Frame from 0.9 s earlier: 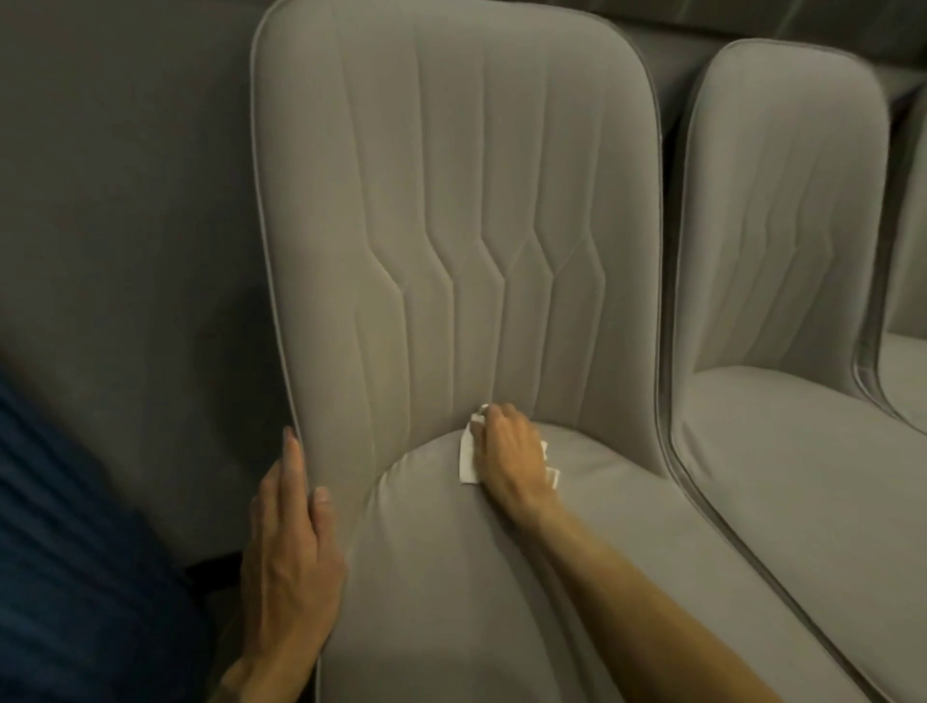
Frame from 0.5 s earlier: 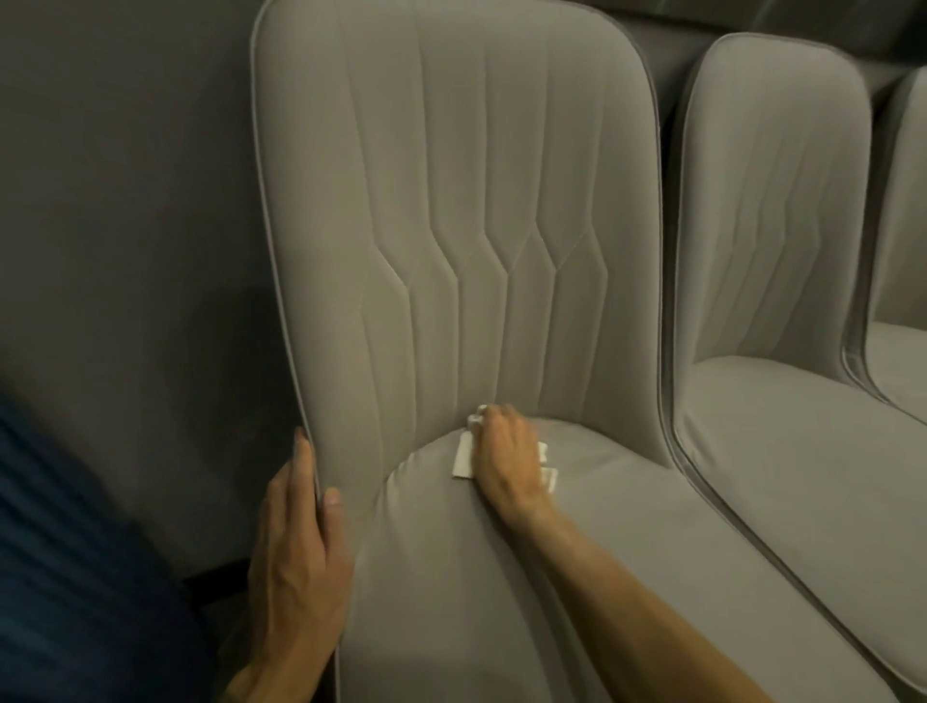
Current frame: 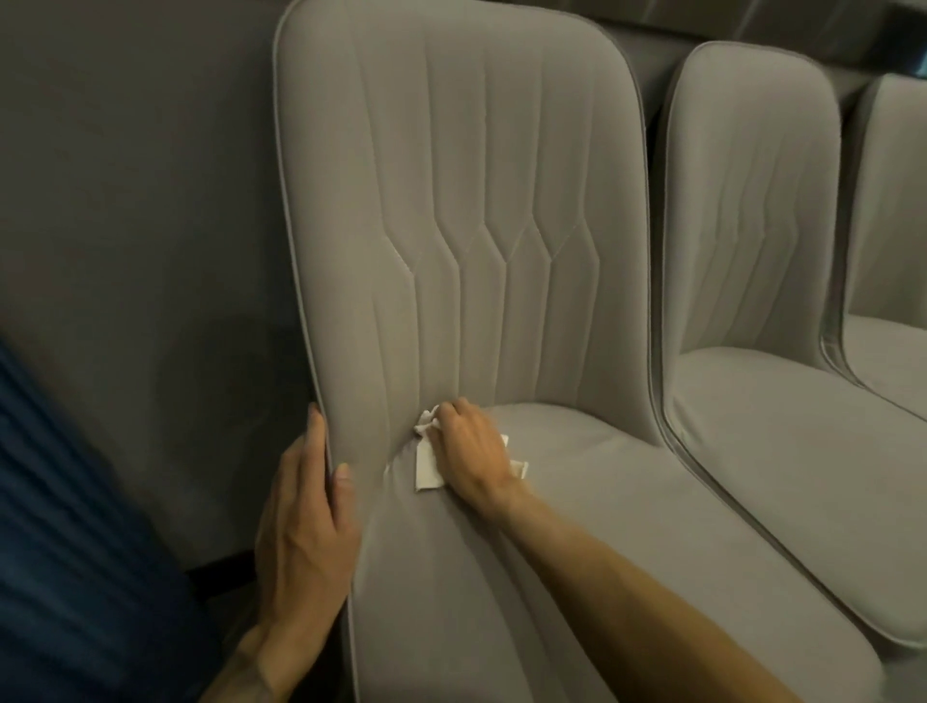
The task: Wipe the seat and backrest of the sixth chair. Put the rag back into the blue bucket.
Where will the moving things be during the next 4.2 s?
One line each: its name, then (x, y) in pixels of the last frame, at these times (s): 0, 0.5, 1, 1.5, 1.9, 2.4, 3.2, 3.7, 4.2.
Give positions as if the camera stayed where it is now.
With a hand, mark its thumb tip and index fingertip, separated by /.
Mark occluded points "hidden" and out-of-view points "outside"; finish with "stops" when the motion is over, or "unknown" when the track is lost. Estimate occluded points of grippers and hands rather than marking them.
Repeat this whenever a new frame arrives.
white rag: (452, 452) (416, 519) outside outside hidden hidden outside outside outside
left hand: (343, 469)/(308, 411) (344, 485)/(308, 420) outside/(297, 676) outside/(458, 685) unknown
right hand: (432, 425)/(441, 425) (381, 497)/(392, 495) outside (773, 607)/(752, 595) unknown

